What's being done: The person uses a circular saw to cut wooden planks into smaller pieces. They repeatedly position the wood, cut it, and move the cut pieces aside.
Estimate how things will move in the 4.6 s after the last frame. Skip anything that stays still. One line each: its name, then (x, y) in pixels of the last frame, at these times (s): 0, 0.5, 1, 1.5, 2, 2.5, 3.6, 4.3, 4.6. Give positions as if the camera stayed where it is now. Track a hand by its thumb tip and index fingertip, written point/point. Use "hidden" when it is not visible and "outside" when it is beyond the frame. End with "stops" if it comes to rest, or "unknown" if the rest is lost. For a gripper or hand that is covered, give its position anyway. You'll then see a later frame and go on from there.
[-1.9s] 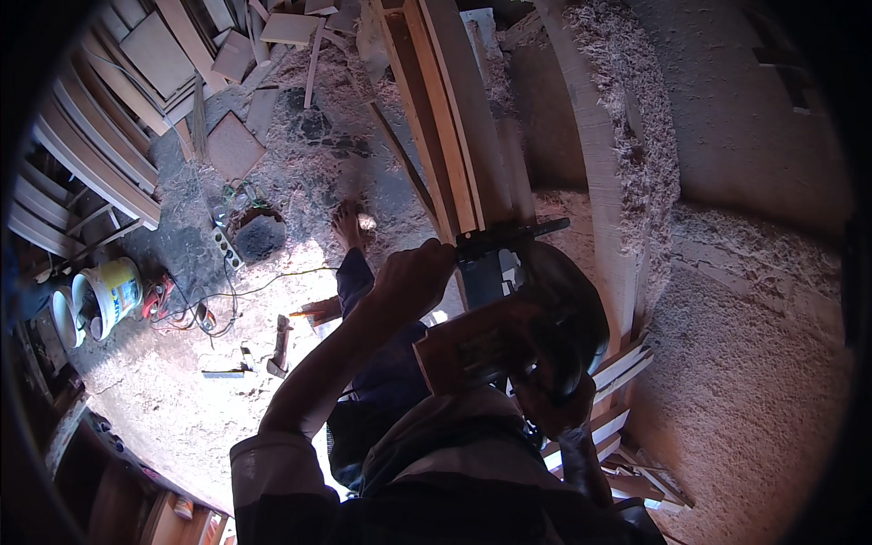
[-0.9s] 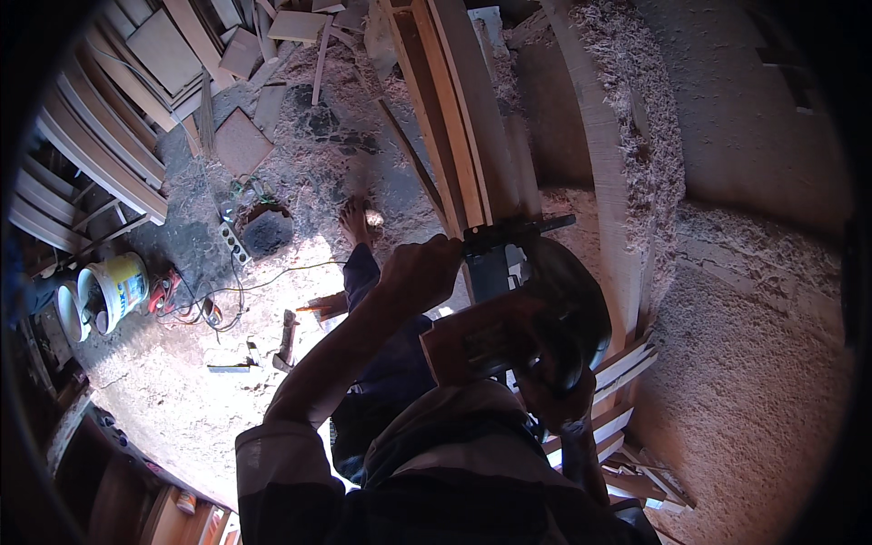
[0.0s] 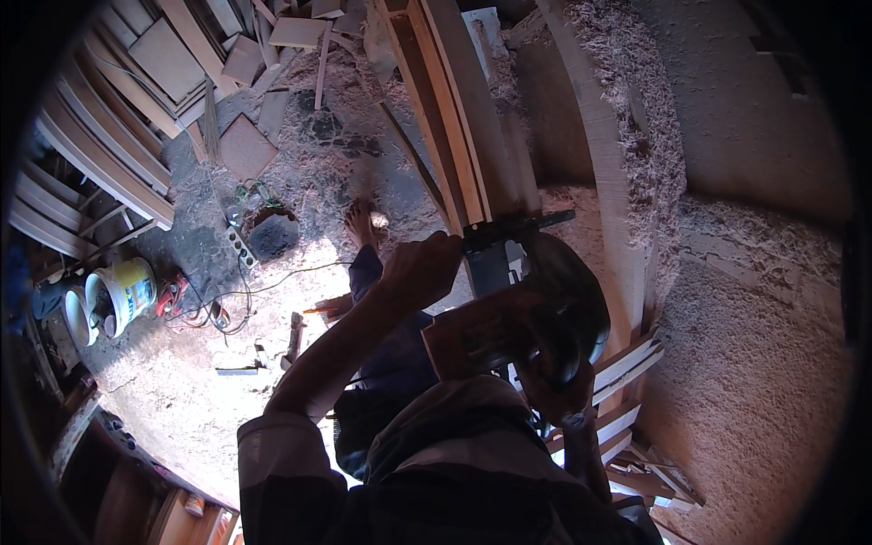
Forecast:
left hand: (456, 258)/(451, 253) (479, 256)/(478, 243) (487, 253)/(490, 241) (469, 259)/(490, 237) (465, 259)/(485, 244) (474, 247)/(488, 234) (536, 181)/(528, 174) stops
right hand: (520, 377)/(522, 361) (518, 372)/(538, 342) (516, 370)/(539, 337) (518, 370)/(537, 338) (517, 370)/(536, 338) (517, 366)/(537, 333) (527, 371)/(538, 340) (526, 371)/(539, 332) (526, 369)/(540, 328)

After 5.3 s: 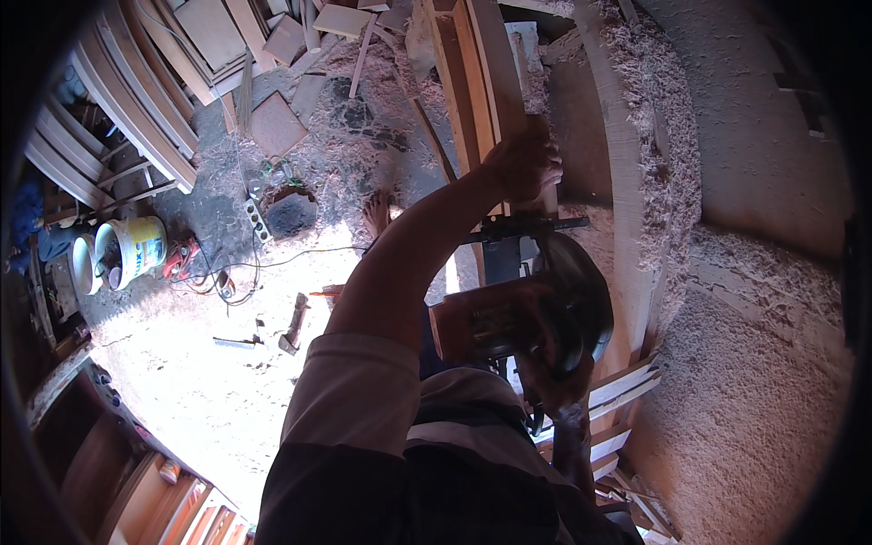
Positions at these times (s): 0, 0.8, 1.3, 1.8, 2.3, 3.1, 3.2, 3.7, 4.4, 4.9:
circular saw with wooden guide fence: (531, 308) (534, 315) (530, 313) (529, 294) (523, 236) (517, 143) (518, 133) (507, 90) (493, 32) (489, 13)
wooden plank: (505, 116) (498, 116) (495, 113) (490, 109) (482, 92) (476, 97) (477, 94) (470, 77) hidden hidden
left hand: (556, 181)/(553, 174) (542, 189)/(548, 180) (540, 189)/(547, 180) (535, 178)/(544, 167) (527, 137)/(535, 128) (520, 80)/(525, 73) (519, 76)/(524, 69) (513, 47)/(514, 40) outside (390, 9)/(389, 28)
right hand: (525, 358)/(539, 331) (512, 368)/(527, 343) (512, 369)/(524, 344) (509, 354)/(522, 323) (505, 302)/(520, 274) (495, 198)/(512, 180) (495, 189)/(511, 171) (487, 138)/(503, 122) (473, 57)/(491, 54) (468, 26)/(487, 25)

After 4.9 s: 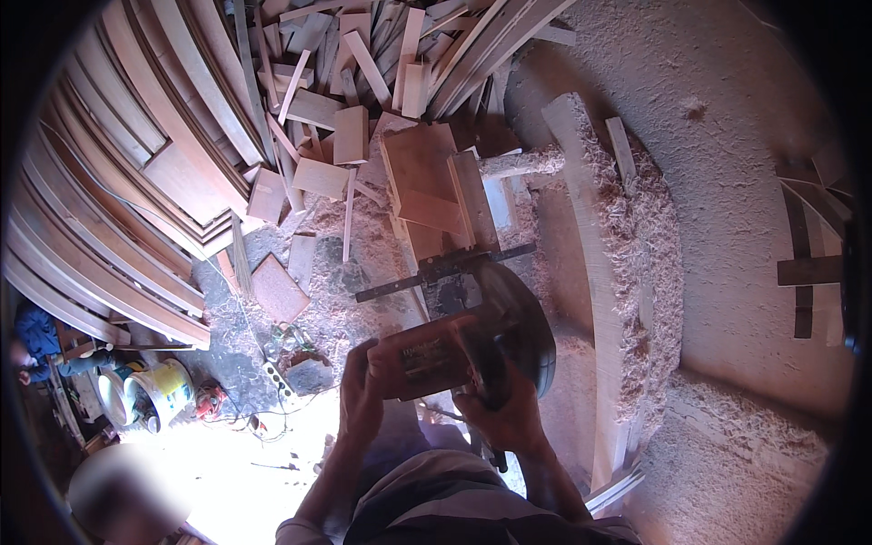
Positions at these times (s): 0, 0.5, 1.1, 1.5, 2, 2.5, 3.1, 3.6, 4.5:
circular saw with wooden guide fence: (474, 335) (465, 305) (454, 196) (552, 233) (597, 447) (581, 501) (578, 508) (572, 506) (565, 505)
wooden plank: hidden (481, 363) (481, 363) (481, 363) (482, 364) (479, 376) (462, 372) (454, 366) (446, 366)
thin wooden offcut strip: hidden hidden hidden hidden hidden hidden (424, 290) (498, 321) (498, 321)
left hand: (377, 357)/(378, 341) (381, 337)/(389, 321) (350, 242)/(354, 218) (377, 287)/(386, 236) (493, 390)/(503, 374) (486, 368)/(493, 357) (474, 356)/(465, 350) (474, 354)/(432, 320) (460, 384)/(432, 350)
right hand: (455, 397)/(472, 362) (449, 365)/(464, 335) (443, 273)/(460, 238) (538, 335)/(558, 301) (585, 480)/(596, 460) (562, 526)/(574, 511) (555, 532)/(566, 519) (553, 530)/(563, 515) (552, 529)/(565, 508)

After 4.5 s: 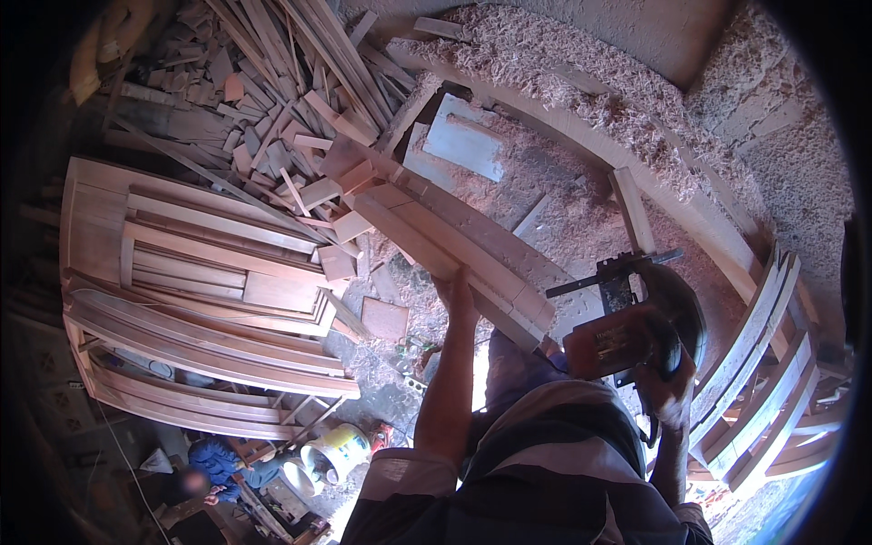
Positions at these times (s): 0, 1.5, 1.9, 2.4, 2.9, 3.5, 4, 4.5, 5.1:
circular saw with wooden guide fence: (643, 324) (643, 328) (613, 342) stops
wooden plank: (456, 263) (475, 261) stops
left hand: (466, 266)/(436, 258) (592, 362)/(598, 337) (535, 354)/(542, 348) (573, 320)/(566, 309) (565, 316)/(559, 312) (557, 319)/(552, 310) (556, 322)/(553, 317) (557, 324)/(554, 318) (556, 323)/(551, 311)
right hand: (645, 370)/(650, 331) (576, 377)/(580, 349) (554, 373)/(559, 352) (544, 380)/(555, 359) (609, 422)/(574, 428) (593, 418)/(578, 420) (594, 430)/(583, 419) (598, 419)/(582, 419) (591, 432)/(602, 423)

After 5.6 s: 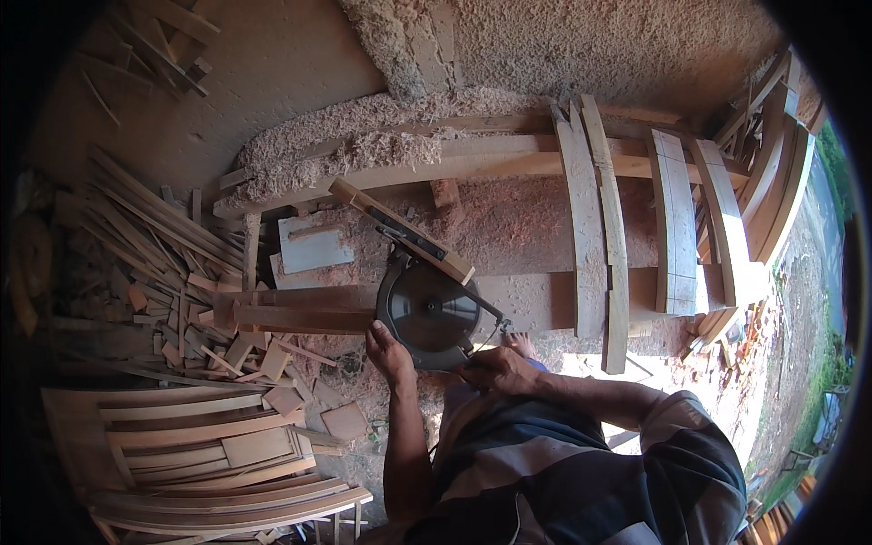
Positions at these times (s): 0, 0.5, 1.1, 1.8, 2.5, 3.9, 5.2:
right hand: (467, 375)/(464, 372) (470, 376)/(469, 370) (492, 375)/(476, 365) (488, 369)/(471, 358) (485, 366)/(480, 360) (488, 366)/(476, 360) (493, 359)/(481, 353)

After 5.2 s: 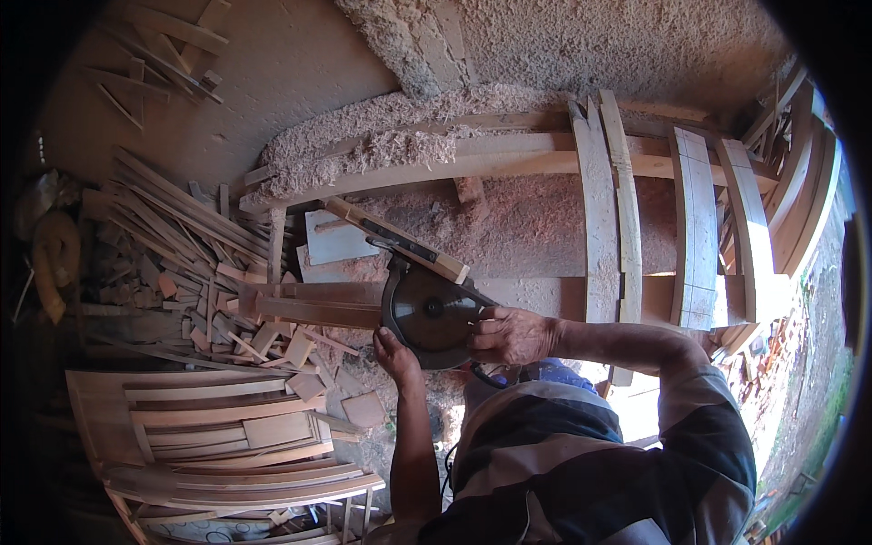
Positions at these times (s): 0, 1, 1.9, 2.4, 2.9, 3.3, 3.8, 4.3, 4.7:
circular saw with wooden guide fence: (432, 308) (450, 300) (450, 299) (456, 295) (484, 281) (488, 287) (495, 292) (478, 302) (460, 260)
wooden plank: (324, 312) (324, 312) (324, 312) (324, 312) (322, 317) (332, 372) (396, 396) (338, 371) (343, 355)
left hand: (377, 330)/(387, 324) (402, 332)/(403, 322) (405, 333)/(404, 322) (423, 319)/(424, 314) (359, 294)/(344, 315) (361, 393)/(363, 381) (391, 400)/(400, 397) (334, 381)/(332, 386) (335, 346)/(331, 343)
right hand: (492, 364)/(480, 357) (514, 327)/(504, 349) (511, 347)/(516, 344) (489, 379)/(477, 365) (483, 354)/(459, 329) (484, 351)/(459, 325) (482, 356)/(459, 330) (468, 360)/(450, 334) (445, 333)/(419, 311)

